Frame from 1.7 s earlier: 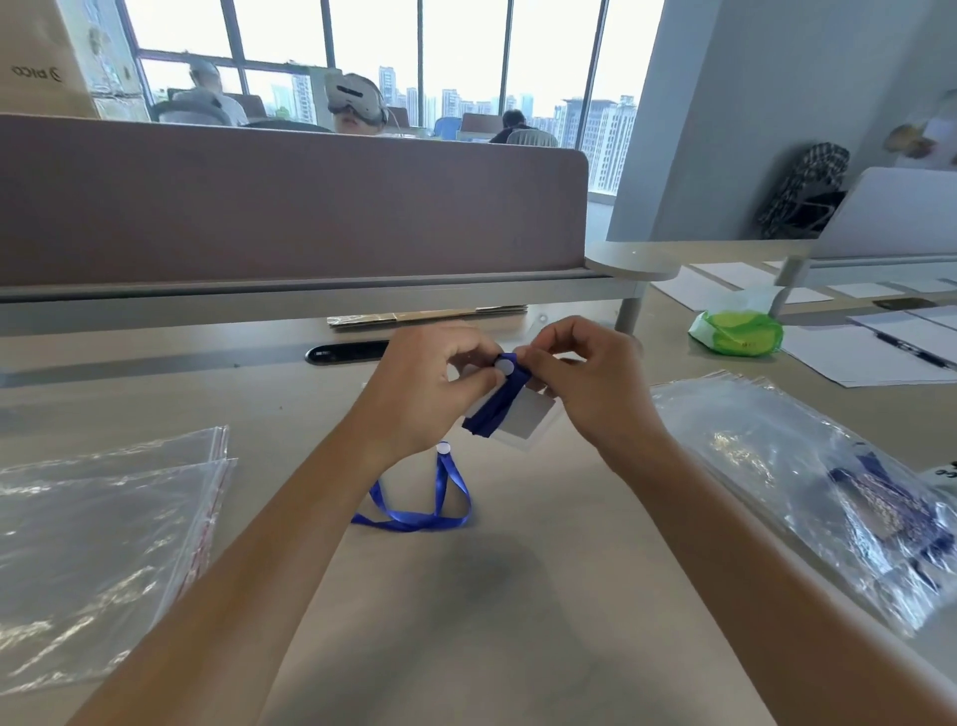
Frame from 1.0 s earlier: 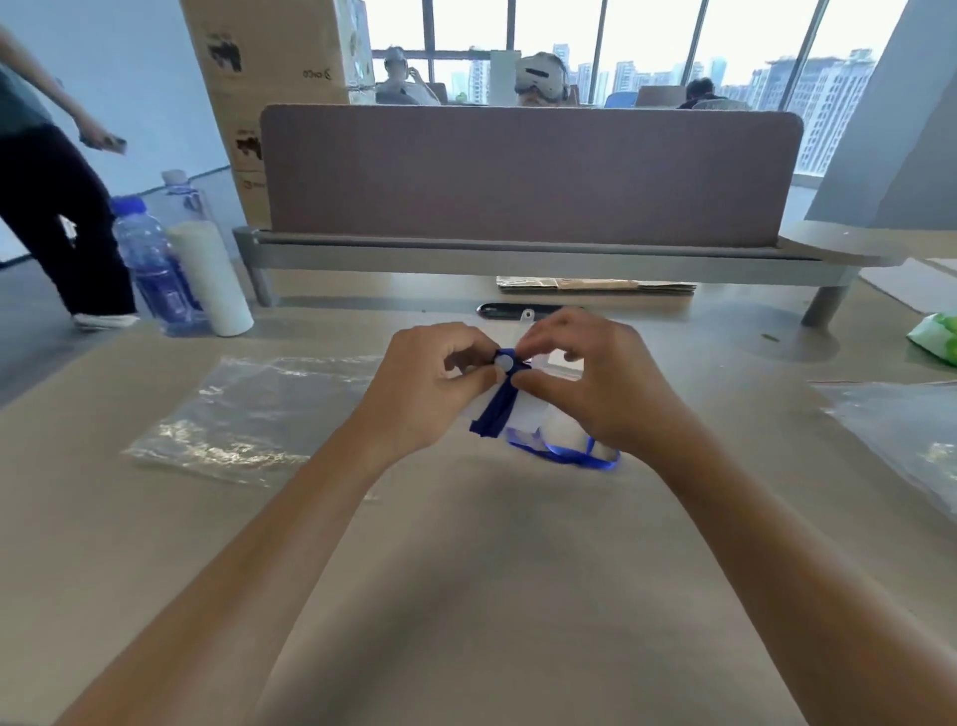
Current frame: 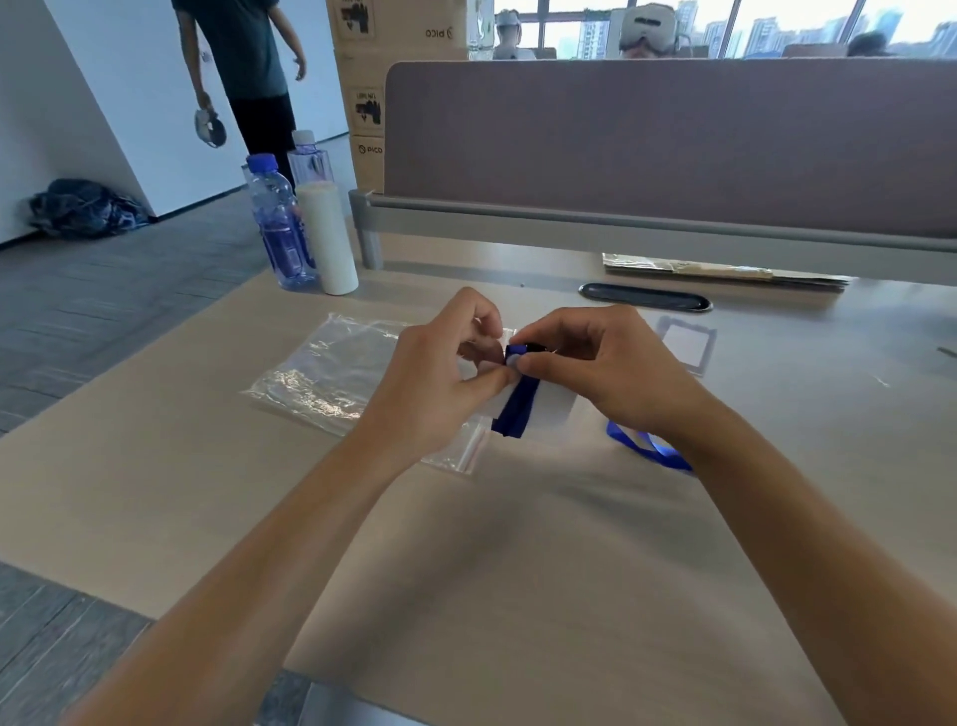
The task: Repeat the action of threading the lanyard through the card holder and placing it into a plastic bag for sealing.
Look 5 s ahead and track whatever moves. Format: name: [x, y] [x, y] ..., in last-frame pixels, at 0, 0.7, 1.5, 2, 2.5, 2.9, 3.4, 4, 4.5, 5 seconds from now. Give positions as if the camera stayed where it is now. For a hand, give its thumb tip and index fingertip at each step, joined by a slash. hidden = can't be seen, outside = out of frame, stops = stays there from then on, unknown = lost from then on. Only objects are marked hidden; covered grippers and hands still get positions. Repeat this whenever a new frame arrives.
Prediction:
clear card holder wrapped in blue lanyard: [523, 395] [552, 391] [560, 392] [555, 405] [551, 379] [522, 394] [514, 419] [539, 454] [562, 446] [641, 422]
clear zip bag: [363, 392] [363, 392] [384, 390] [389, 387] [403, 391] [411, 389] [416, 393] [475, 456] [532, 458] [680, 368]
left hand: [516, 370]/[493, 337] [497, 377]/[473, 333] [475, 413]/[475, 418] [472, 395]/[477, 402] [506, 404]/[511, 410] [504, 395]/[513, 397] [512, 381]/[523, 385] [566, 373]/[553, 391] [559, 298]/[569, 305] [718, 150]/[728, 170]
right hand: [526, 362]/[517, 349] [554, 349]/[556, 349] [564, 342]/[564, 347] [565, 352]/[563, 358] [576, 344]/[575, 349] [543, 384]/[538, 383] [533, 438]/[539, 442] [630, 503]/[636, 510] [702, 420]/[702, 411] [864, 228]/[851, 220]

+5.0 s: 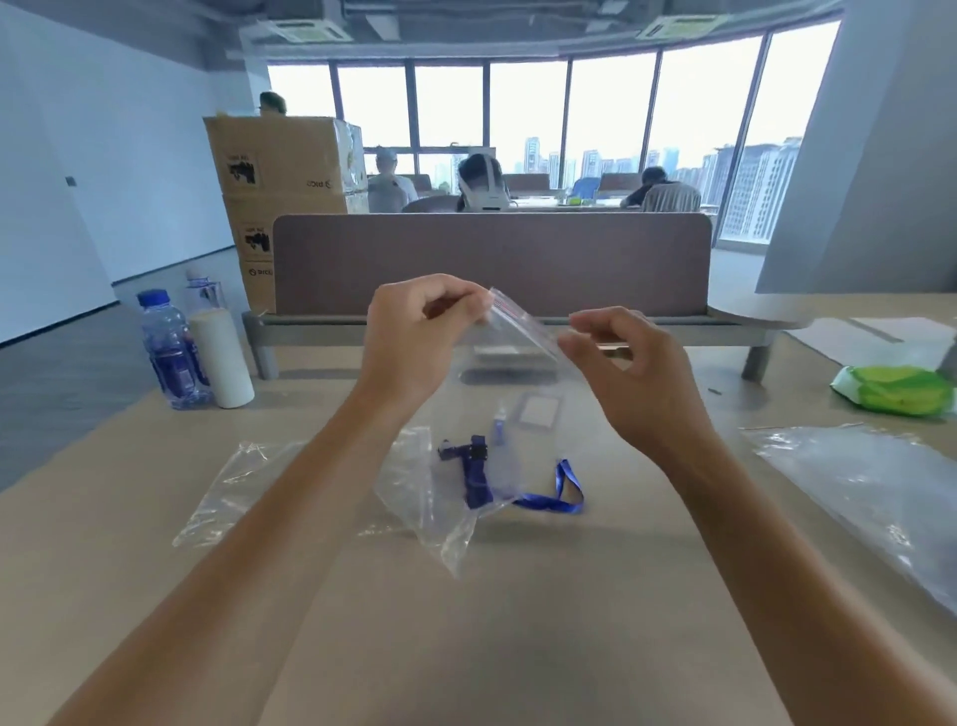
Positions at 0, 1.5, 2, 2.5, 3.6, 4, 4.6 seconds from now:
clear card holder wrapped in blue lanyard: [473, 469] [604, 556] [605, 542] [671, 437] [830, 456] outside outside
clear zip bag: [478, 427] [572, 461] [561, 458] [600, 387] [715, 400] [827, 402] outside
left hand: [482, 298]/[490, 307] [578, 311]/[579, 319] [577, 311]/[579, 318] [594, 243]/[598, 249] [722, 257]/[734, 260] [848, 235]/[853, 234] outside
right hand: [568, 333]/[569, 327] [603, 327]/[604, 334] [626, 338]/[630, 346] [724, 299]/[725, 309] [942, 325]/[940, 334] outside outside

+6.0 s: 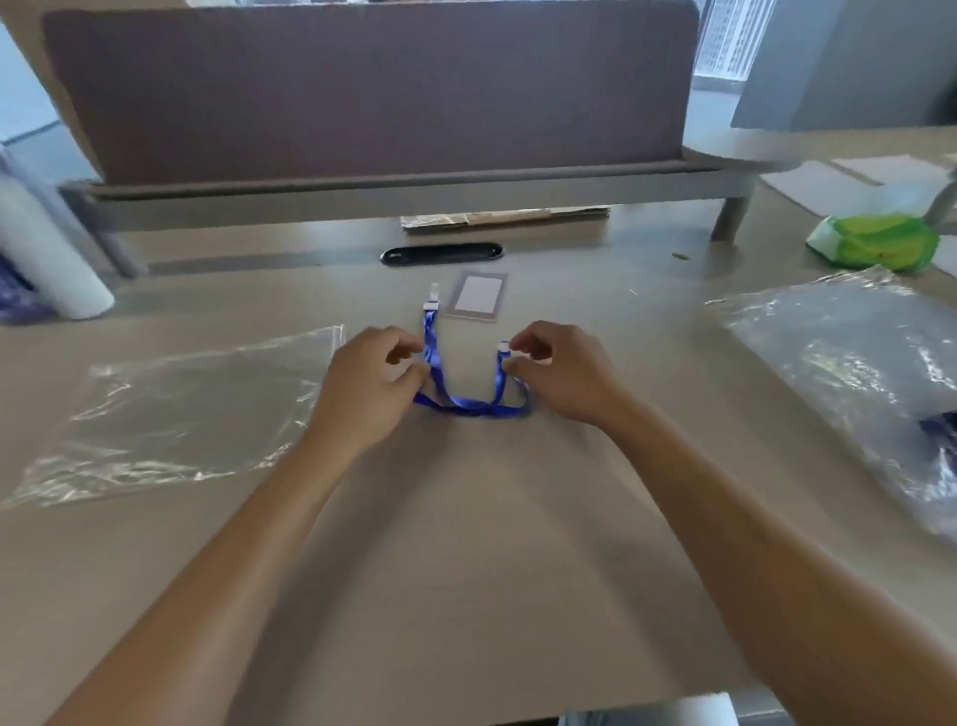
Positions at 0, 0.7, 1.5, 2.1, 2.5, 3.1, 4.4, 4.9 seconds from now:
clear card holder with white insert: [477, 295] [486, 312] [508, 341] [503, 357] [500, 359] [500, 361] [516, 330] [506, 322]
blue lanyard: [468, 389] [468, 389] [468, 389] [468, 389] [468, 389] [468, 389] [468, 389] [462, 415]
left hand: [419, 367]/[422, 353] [462, 329]/[463, 305] [486, 351]/[483, 311] [493, 375]/[486, 320] [494, 378]/[483, 335] [490, 385]/[472, 332] [490, 309]/[500, 303] [479, 298]/[488, 292]
right hand: [507, 363]/[512, 353] [500, 323]/[510, 327] [519, 355]/[522, 320] [510, 378]/[520, 336] [509, 378]/[516, 330] [504, 386]/[521, 332] [581, 370]/[579, 370] [539, 385]/[548, 382]

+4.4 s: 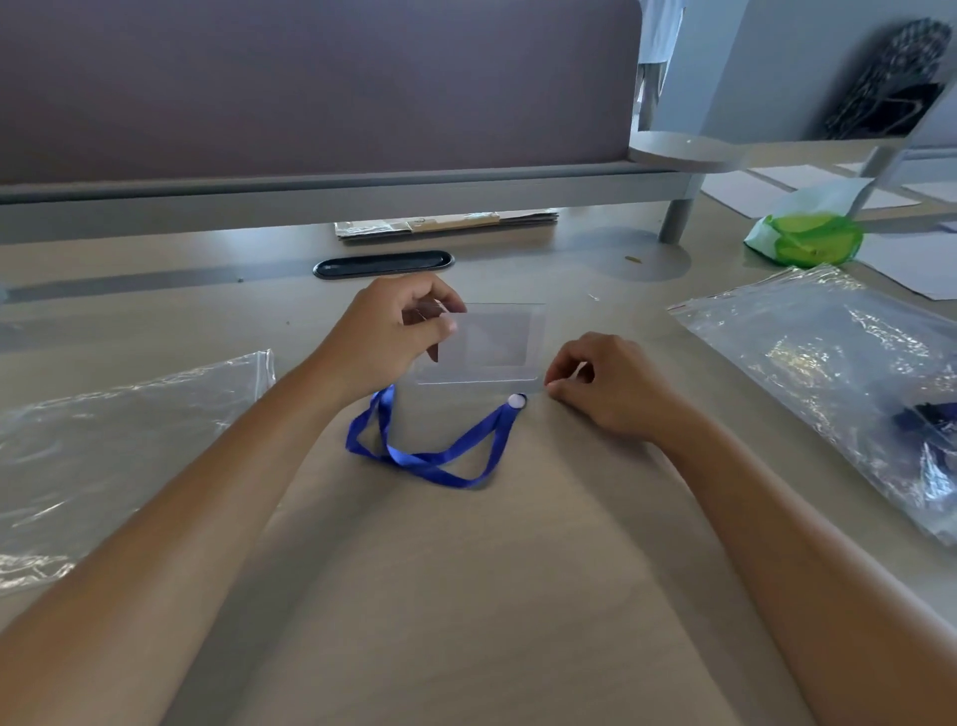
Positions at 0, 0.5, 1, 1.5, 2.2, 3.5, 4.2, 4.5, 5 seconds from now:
clear card holder with white insert: [478, 343] [467, 334] [505, 374] [519, 374] [526, 376] [484, 258] [497, 292] [512, 321] [449, 258]
blue lanyard: [431, 449] [426, 448] [470, 407] [467, 410] [481, 400] [474, 356] [545, 261] [512, 290] [472, 289]
left hand: [449, 320]/[460, 313] [435, 309]/[446, 300] [478, 343]/[495, 336] [493, 346]/[507, 332] [519, 367]/[518, 346] [469, 234]/[470, 240] [477, 304]/[482, 297] [486, 291]/[496, 287] [425, 232]/[429, 226]
right hand: [553, 383]/[550, 383] [510, 404]/[520, 399] [575, 315]/[577, 320] [534, 346]/[539, 340] [532, 355]/[532, 345] [508, 332]/[466, 337] [521, 246]/[527, 246] [508, 250]/[508, 261] [501, 318]/[490, 339]

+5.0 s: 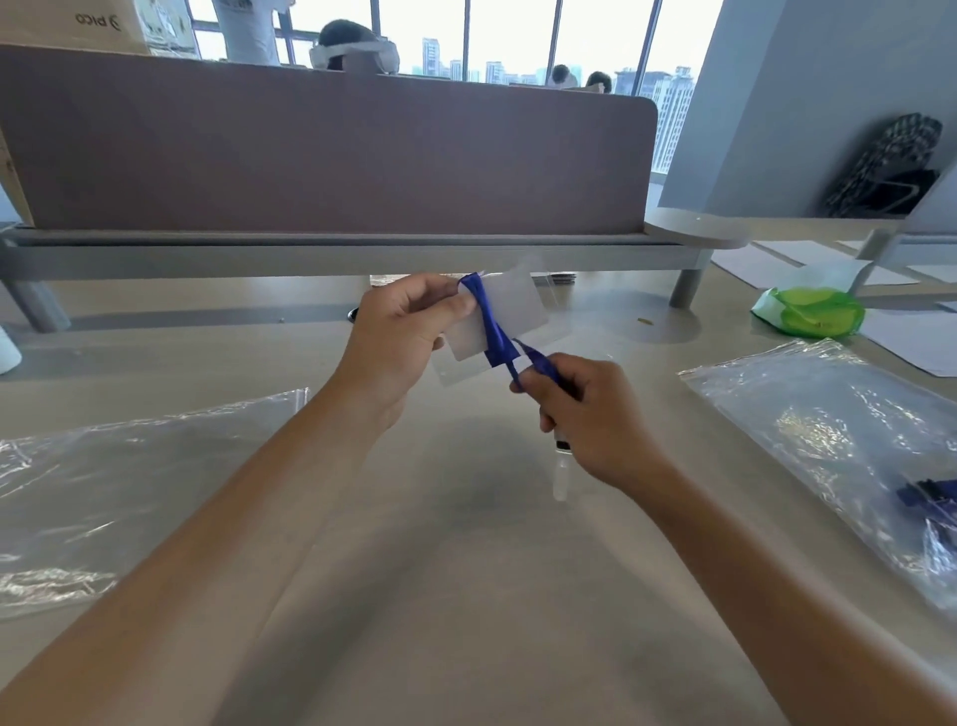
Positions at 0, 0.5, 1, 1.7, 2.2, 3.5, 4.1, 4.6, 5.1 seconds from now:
clear zip bag: [132, 501] [132, 501] [132, 501] [132, 501] [132, 501] [99, 512] [114, 500] [148, 537] [112, 575]
clear card holder with white insert: [487, 319] [503, 347] [537, 409] [540, 418] [535, 411] [381, 449] [374, 462] [343, 489] [288, 552]
blue lanyard: [505, 347] [503, 375] [542, 398] [531, 412] [531, 408] [361, 436] [356, 449] [337, 471] [292, 545]
left hand: [468, 296]/[472, 291] [492, 335]/[486, 329] [529, 387]/[530, 391] [528, 388]/[531, 388] [533, 384]/[527, 374] [320, 443]/[263, 454] [279, 450]/[283, 460] [300, 487]/[301, 502] [285, 466]/[291, 481]
right hand: [529, 374]/[519, 393] [530, 409]/[536, 396] [560, 395]/[557, 383] [562, 381]/[562, 367] [558, 397]/[549, 388] [387, 402]/[388, 408] [389, 408]/[383, 426] [358, 445]/[363, 453] [313, 510]/[338, 525]

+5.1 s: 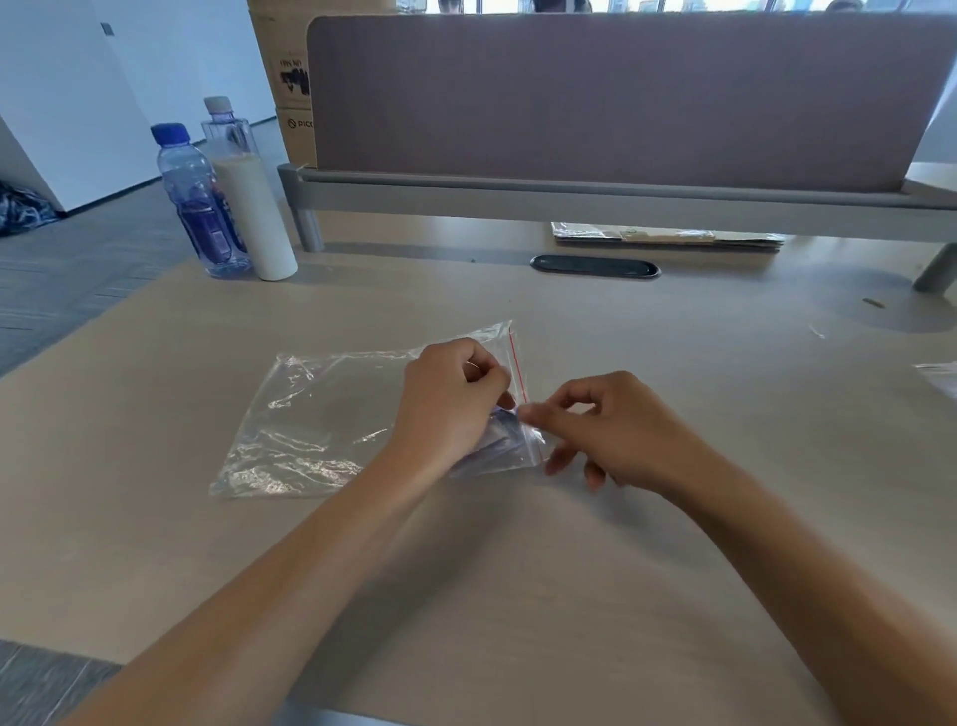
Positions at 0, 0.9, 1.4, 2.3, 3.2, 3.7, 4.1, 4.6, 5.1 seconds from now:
clear zip bag: [381, 419] [489, 460] [612, 356] outside [924, 406] [757, 379] [709, 373] [800, 374] outside
clear card holder with white insert: [493, 439] [544, 403] [638, 373] outside [837, 523] [699, 493] [669, 474] [704, 472] [876, 465]
blue lanyard: [496, 434] [547, 402] [644, 373] [951, 505] [842, 529] [708, 500] [673, 478] [708, 476] [906, 481]
left hand: [498, 370]/[502, 383] [482, 303]/[502, 296] [544, 212]/[555, 196] outside [870, 127]/[884, 140] [675, 158]/[679, 167] [646, 177]/[645, 188] [746, 178]/[747, 191] outside
right hand: [524, 407]/[537, 426] [641, 367]/[632, 362] [782, 258]/[791, 237] outside [915, 147]/[911, 164] [714, 184]/[717, 202] [687, 207]/[690, 223] [795, 218]/[791, 234] outside

